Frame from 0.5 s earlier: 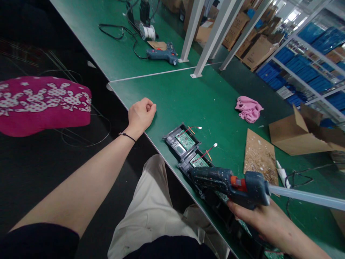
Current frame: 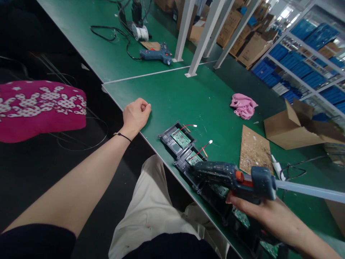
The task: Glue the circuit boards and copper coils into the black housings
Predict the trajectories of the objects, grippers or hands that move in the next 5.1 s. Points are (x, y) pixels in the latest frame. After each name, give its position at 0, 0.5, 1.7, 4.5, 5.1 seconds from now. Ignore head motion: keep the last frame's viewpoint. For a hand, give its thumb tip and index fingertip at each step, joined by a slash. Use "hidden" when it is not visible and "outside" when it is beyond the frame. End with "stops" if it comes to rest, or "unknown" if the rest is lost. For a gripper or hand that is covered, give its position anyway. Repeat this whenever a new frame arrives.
dark blue hot glue gun with orange trigger: (243, 182) (269, 220) (265, 221) hidden hidden
right hand: (234, 198)/(229, 199) (274, 248)/(256, 244) (262, 236)/(267, 247) unknown

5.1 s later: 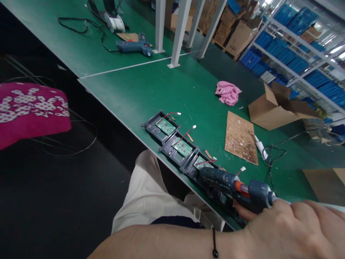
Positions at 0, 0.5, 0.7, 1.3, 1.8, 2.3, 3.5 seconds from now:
dark blue hot glue gun with orange trigger: hidden (271, 206) (285, 223) (275, 224) (274, 221) hidden (309, 252)

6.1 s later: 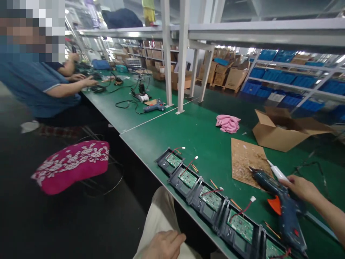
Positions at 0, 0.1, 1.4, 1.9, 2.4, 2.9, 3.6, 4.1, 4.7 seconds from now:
rectangular copper coil: (178, 152) (178, 152) (175, 154) (180, 155) (166, 156) (168, 159) (167, 161) (164, 161) (162, 163)
right hand: (282, 178)/(287, 186) (285, 177)/(289, 183) (181, 158)/(175, 158) (184, 156)/(182, 159) (177, 162)/(170, 163) (178, 160)/(175, 159) (173, 162)/(174, 166) (169, 162)/(172, 167) (166, 163)/(169, 169)

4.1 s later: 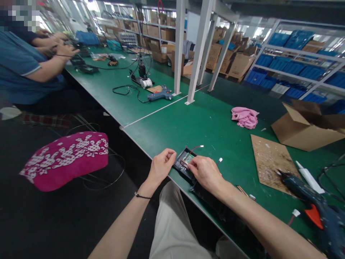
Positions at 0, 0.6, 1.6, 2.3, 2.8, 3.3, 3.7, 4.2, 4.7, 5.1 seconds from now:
rectangular copper coil: (219, 172) (219, 172) (219, 172) (219, 172) (218, 170) (218, 168) (224, 169) (222, 182) (214, 186) (208, 187)
left hand: (176, 155)/(175, 157) (175, 155)/(176, 156) (180, 160)/(178, 158) (179, 160)/(178, 159) (180, 159)/(177, 159) (197, 165)/(197, 165) (219, 174)/(217, 167) (216, 185)/(218, 184) (200, 195)/(207, 189) (195, 200)/(202, 194)
right hand: (189, 165)/(191, 169) (185, 166)/(188, 172) (190, 173)/(188, 174) (189, 174)/(188, 174) (202, 169)/(196, 166) (216, 169)/(222, 170) (230, 171)/(228, 171) (224, 180)/(222, 192) (217, 188)/(218, 193) (215, 188)/(214, 192)

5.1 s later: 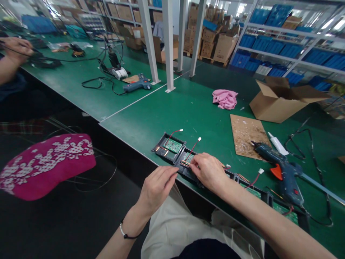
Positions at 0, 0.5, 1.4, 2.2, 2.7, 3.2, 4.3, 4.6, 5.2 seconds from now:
rectangular copper coil: (220, 164) (220, 164) (220, 164) (220, 164) (220, 164) hidden (219, 172) (219, 184) (211, 180)
left hand: (175, 177)/(180, 170) (173, 178)/(178, 171) (173, 177)/(177, 171) (174, 179)/(183, 170) (174, 179)/(183, 169) (175, 179)/(184, 168) (215, 174)/(217, 173) (208, 188)/(219, 185) (201, 198)/(210, 194)
right hand: (193, 164)/(193, 168) (190, 166)/(192, 170) (187, 166)/(189, 170) (195, 177)/(186, 167) (192, 186)/(184, 170) (218, 161)/(213, 155) (232, 168)/(229, 185) (227, 185)/(229, 193) (219, 183)/(219, 186)

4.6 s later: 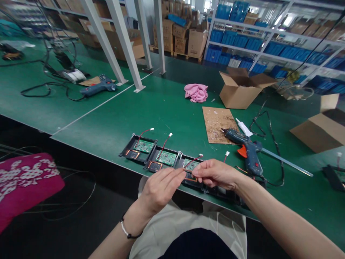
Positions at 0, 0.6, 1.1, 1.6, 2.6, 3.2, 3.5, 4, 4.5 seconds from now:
rectangular copper coil: (190, 175) (186, 172) (185, 174) (184, 177) (186, 177) (186, 177) (183, 176) (180, 175) (180, 175)
left hand: (178, 181)/(186, 176) (174, 192)/(181, 186) (174, 193)/(180, 189) (173, 195)/(179, 190) (175, 185)/(183, 178) (175, 186)/(183, 178) (170, 188)/(184, 178) (198, 183)/(204, 173) (217, 169)/(215, 176)
right hand: (193, 174)/(197, 181) (191, 174)/(192, 177) (190, 174)/(191, 177) (190, 176)/(191, 180) (192, 176)/(190, 179) (193, 192)/(187, 181) (211, 169)/(205, 160) (213, 157)/(215, 160) (222, 177)/(219, 176)

